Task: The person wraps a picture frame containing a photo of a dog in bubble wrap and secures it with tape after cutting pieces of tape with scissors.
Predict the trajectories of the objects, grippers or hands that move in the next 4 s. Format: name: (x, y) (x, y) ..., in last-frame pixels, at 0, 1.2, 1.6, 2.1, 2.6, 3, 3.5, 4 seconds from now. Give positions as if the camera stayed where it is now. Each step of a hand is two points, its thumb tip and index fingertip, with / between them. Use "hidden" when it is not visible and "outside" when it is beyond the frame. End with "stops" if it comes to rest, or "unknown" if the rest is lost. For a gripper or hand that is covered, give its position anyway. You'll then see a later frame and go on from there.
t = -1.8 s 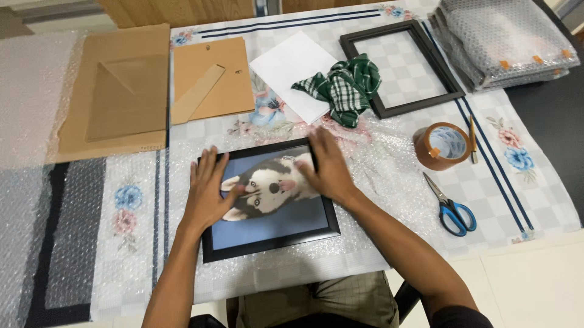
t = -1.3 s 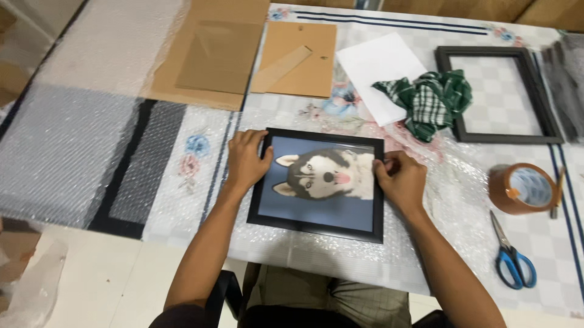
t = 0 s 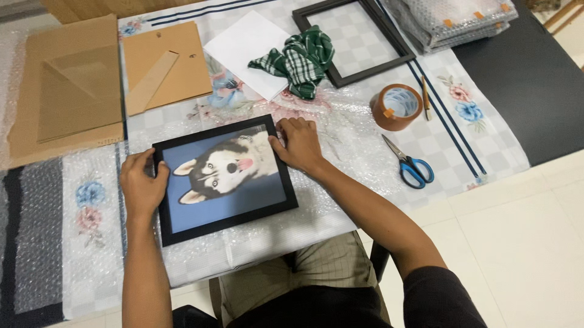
clear bubble wrap sheet: (210, 188) (242, 182) (212, 185) (207, 188) (211, 186) (213, 186) (219, 186) (243, 167)
left hand: (162, 165)/(154, 150) (257, 149)/(259, 139) (193, 166)/(182, 144) (195, 180)/(178, 163) (193, 181)/(187, 160) (248, 163)/(249, 142) (235, 162)/(227, 137) (215, 154)/(217, 137)
right hand: (271, 141)/(278, 132) (272, 184)/(271, 155) (232, 186)/(222, 170) (236, 196)/(226, 185) (237, 196)/(225, 187) (239, 195)/(233, 183) (234, 193)/(235, 176) (333, 133)/(332, 133)

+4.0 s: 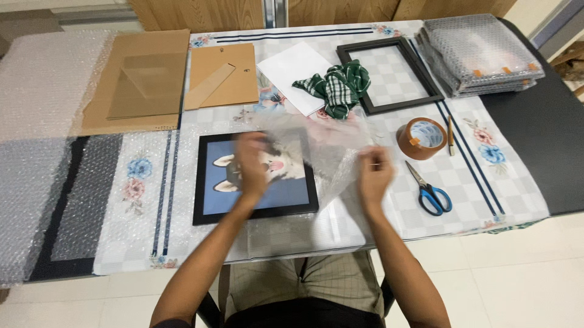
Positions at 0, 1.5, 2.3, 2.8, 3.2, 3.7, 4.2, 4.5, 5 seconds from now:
clear bubble wrap sheet: (274, 173) (248, 183) (248, 183) (248, 183) (248, 183) (248, 183) (274, 178) (271, 179) (253, 183)
green checked cloth: (339, 87) (211, 190) (269, 212) (306, 160) (396, 116) (481, 163) (477, 167) stops
left hand: (260, 151)/(265, 137) (305, 212)/(294, 204) (234, 186)/(231, 170) (289, 171)/(288, 163) (356, 184)/(359, 176) (406, 210)/(404, 197) (379, 177)/(376, 175) (263, 212)/(265, 189) (246, 198)/(241, 194)
right hand: (364, 151)/(363, 151) (212, 198)/(196, 189) (274, 213)/(257, 205) (316, 155)/(308, 147) (413, 117)/(422, 104) (479, 155)/(516, 158) (405, 163)/(380, 159) (311, 191)/(296, 175) (284, 202)/(276, 195)

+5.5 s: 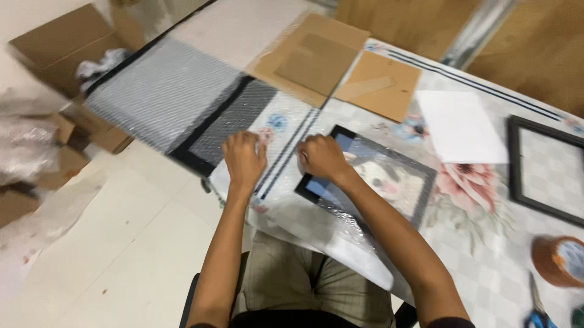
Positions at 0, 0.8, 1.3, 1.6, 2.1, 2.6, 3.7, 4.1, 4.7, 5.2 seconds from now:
clear bubble wrap sheet: (306, 169) (330, 162) (370, 188) (366, 188) (365, 187) (364, 192) (373, 194) (368, 194) stops
small piece of brown tape: (564, 264) (564, 264) (564, 264) (564, 264) (564, 264) (565, 269) (465, 221) (441, 207) (441, 207) (426, 206)
left hand: (263, 144)/(257, 139) (300, 141)/(290, 106) (392, 191)/(392, 159) (378, 217)/(384, 196) (405, 213)/(407, 207) (519, 266)/(529, 257) (418, 189)/(423, 184) (395, 209)/(407, 201) (412, 216)/(415, 206) (411, 218)/(419, 205)
right hand: (303, 155)/(304, 157) (287, 94)/(302, 89) (427, 183)/(432, 174) (423, 200)/(433, 195) (430, 197)/(438, 189) (558, 273)/outside (466, 234)/(471, 225) (429, 215)/(447, 209) (434, 215)/(445, 210) (437, 216)/(433, 209)

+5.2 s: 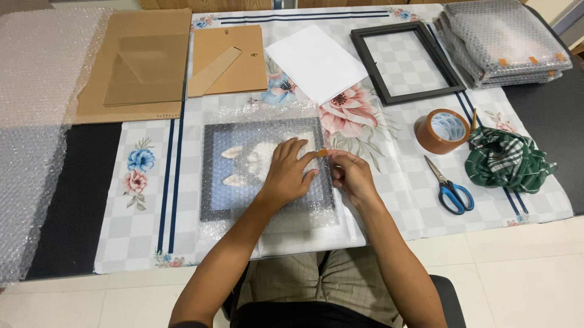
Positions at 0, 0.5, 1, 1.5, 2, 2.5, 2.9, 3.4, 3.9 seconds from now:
brown tape roll: (443, 130) (443, 130) (443, 130) (443, 130) (443, 130) (445, 130) (420, 144) (385, 129) (292, 106)
left hand: (316, 172)/(316, 156) (317, 173)/(315, 150) (317, 172)/(320, 157) (317, 171)/(320, 152) (332, 164)/(339, 147) (417, 182)/(422, 162) (425, 167)/(421, 149) (378, 158)/(383, 147) (287, 124)/(281, 100)
right hand: (334, 157)/(328, 152) (332, 160)/(325, 154) (332, 162)/(335, 154) (339, 170)/(330, 157) (360, 164)/(357, 147) (431, 142)/(435, 133) (427, 172)/(431, 158) (392, 146)/(393, 130) (292, 128)/(291, 113)

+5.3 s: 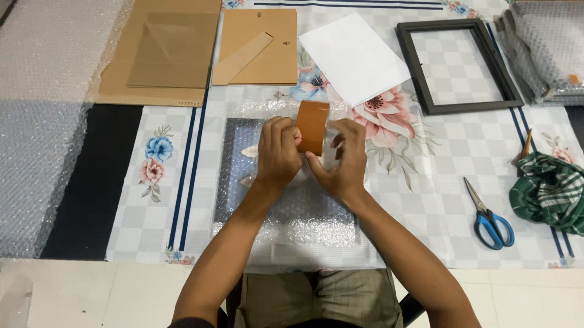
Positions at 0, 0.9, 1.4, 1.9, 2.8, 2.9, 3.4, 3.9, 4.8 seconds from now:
brown tape roll: (311, 128) (322, 133) (327, 139) (330, 138) (400, 125) (419, 134) (426, 144) stops
small piece of brown tape: hidden hidden hidden hidden (298, 126) (307, 129) (333, 145) (342, 148) (344, 145)
left hand: (295, 133)/(297, 141) (319, 146)/(319, 138) (312, 140)/(313, 141) (314, 138)/(314, 139) (291, 121)/(294, 124) (301, 126)/(305, 125) (333, 145)/(333, 140) (340, 152)/(345, 143) (341, 149)/(337, 147)
right hand: (310, 150)/(332, 124) (323, 140)/(327, 141) (324, 144)/(327, 128) (324, 145)/(326, 134) (380, 130)/(389, 128) (389, 133)/(399, 134) (355, 139)/(356, 136) (345, 145)/(345, 144) (348, 142)/(350, 141)

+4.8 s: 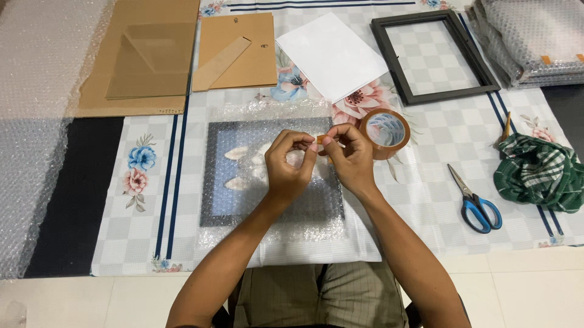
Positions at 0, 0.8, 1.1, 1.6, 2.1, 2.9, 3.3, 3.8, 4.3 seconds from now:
small piece of brown tape: (320, 139) (333, 135) (354, 113) (339, 123) (329, 121) stops
left hand: (316, 143)/(313, 142) (321, 152)/(323, 153) (327, 171)/(320, 158) (337, 131)/(332, 114) (321, 121)/(317, 108) (322, 140)/(325, 123) (322, 138)/(328, 126) stops
right hand: (324, 137)/(327, 136) (340, 135)/(335, 137) (357, 124)/(357, 113) (343, 133)/(339, 122) (340, 127)/(339, 112) (338, 116)/(336, 121) (334, 119)/(334, 123) (336, 121)/(338, 123) (343, 134)/(337, 131)

